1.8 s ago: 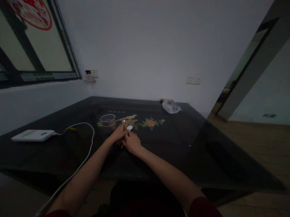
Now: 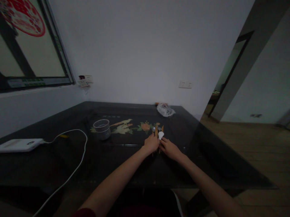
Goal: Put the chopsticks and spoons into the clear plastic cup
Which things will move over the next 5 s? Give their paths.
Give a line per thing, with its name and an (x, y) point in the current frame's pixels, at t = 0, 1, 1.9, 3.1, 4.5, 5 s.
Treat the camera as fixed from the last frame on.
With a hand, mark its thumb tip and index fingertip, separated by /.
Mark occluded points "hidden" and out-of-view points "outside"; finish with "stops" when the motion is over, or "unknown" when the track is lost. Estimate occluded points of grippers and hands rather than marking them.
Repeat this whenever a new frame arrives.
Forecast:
clear plastic cup: (102, 129) (102, 129) (102, 129) (102, 129) (128, 130) (145, 130)
bundle of wooden chopsticks: (156, 134) (159, 136) (159, 137) (156, 145) stops
left hand: (159, 139)/(158, 135) (160, 143)/(159, 137) (160, 142)/(158, 137) (89, 121)/(90, 118) (120, 130)/(125, 128) (138, 132)/(141, 128)
right hand: (159, 146)/(156, 141) (162, 145)/(159, 141) (162, 145)/(160, 140) (135, 139)/(132, 133) (132, 140)/(134, 127) (149, 139)/(148, 129)

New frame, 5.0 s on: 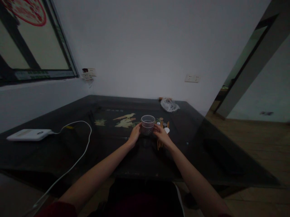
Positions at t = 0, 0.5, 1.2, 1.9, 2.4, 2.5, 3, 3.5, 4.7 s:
left hand: (141, 126)/(144, 122) (141, 126)/(144, 123) (140, 126)/(143, 125) (140, 125)/(142, 125) (139, 124)/(141, 124) (139, 124)/(141, 123) (137, 122)/(139, 121) (135, 119)/(137, 121) (164, 145)/(168, 142)
right hand: (153, 133)/(151, 123) (152, 133)/(152, 125) (153, 132)/(153, 126) (152, 132)/(152, 125) (153, 133)/(153, 125) (153, 133)/(153, 125) (153, 132)/(153, 125) (155, 131)/(155, 124) (169, 126)/(169, 125)

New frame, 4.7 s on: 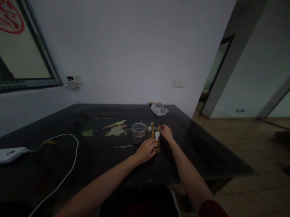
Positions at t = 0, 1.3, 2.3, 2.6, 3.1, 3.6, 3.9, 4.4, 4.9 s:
pair of wooden chopsticks: (159, 139) (160, 141) (166, 144) (169, 147) (167, 142) (155, 135) (152, 130) (150, 130) (149, 131)
left hand: (155, 149)/(160, 145) (158, 152)/(160, 146) (158, 153)/(160, 146) (157, 153)/(160, 146) (157, 151)/(160, 146) (154, 140)/(156, 141) (152, 139)/(152, 141) stops
right hand: (160, 129)/(160, 128) (161, 131)/(161, 130) (163, 134)/(166, 129) (164, 133)/(166, 129) (163, 132)/(165, 129) (152, 124)/(154, 121) (151, 124)/(151, 123) (149, 127)/(148, 125) (148, 130)/(147, 128)

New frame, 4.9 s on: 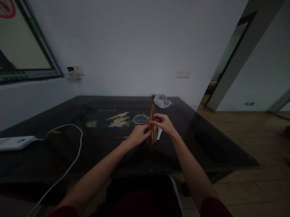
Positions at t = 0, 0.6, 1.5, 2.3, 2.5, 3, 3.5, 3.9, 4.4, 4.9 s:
pair of wooden chopsticks: (151, 124) (151, 124) (150, 124) (153, 119) (156, 110) (144, 108) (143, 111) stops
left hand: (152, 131)/(153, 132) (152, 130)/(152, 132) (143, 129)/(134, 116) (144, 131)/(140, 122) stops
right hand: (150, 122)/(149, 120) (149, 124)/(149, 121) (149, 124)/(149, 123) (152, 118)/(152, 118) (157, 106)/(156, 105) (141, 108)/(143, 109) (140, 112)/(142, 112) stops

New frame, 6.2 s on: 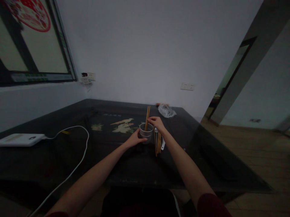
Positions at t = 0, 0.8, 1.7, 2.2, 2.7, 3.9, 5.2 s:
left hand: (147, 140)/(145, 129) (147, 140)/(145, 129) (147, 140)/(145, 129) (147, 140)/(145, 129) (147, 139)/(145, 129) (147, 141)/(144, 130) (145, 136)/(141, 123)
right hand: (147, 120)/(147, 120) (146, 118)/(147, 121) (145, 118)/(146, 121) (145, 119)/(145, 120) (145, 118)/(146, 121) (167, 130)/(166, 134) (166, 132)/(165, 136)

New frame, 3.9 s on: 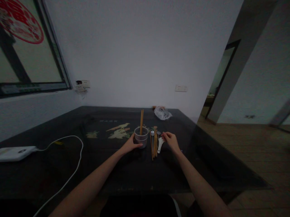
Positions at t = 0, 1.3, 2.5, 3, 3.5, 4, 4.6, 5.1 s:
left hand: (143, 145)/(140, 134) (141, 140)/(136, 127) (153, 150)/(150, 152) (153, 151)/(149, 152) (151, 151)/(148, 152) (153, 150)/(149, 151) stops
right hand: (163, 132)/(161, 137) (162, 135)/(161, 139) (157, 144)/(158, 146) stops

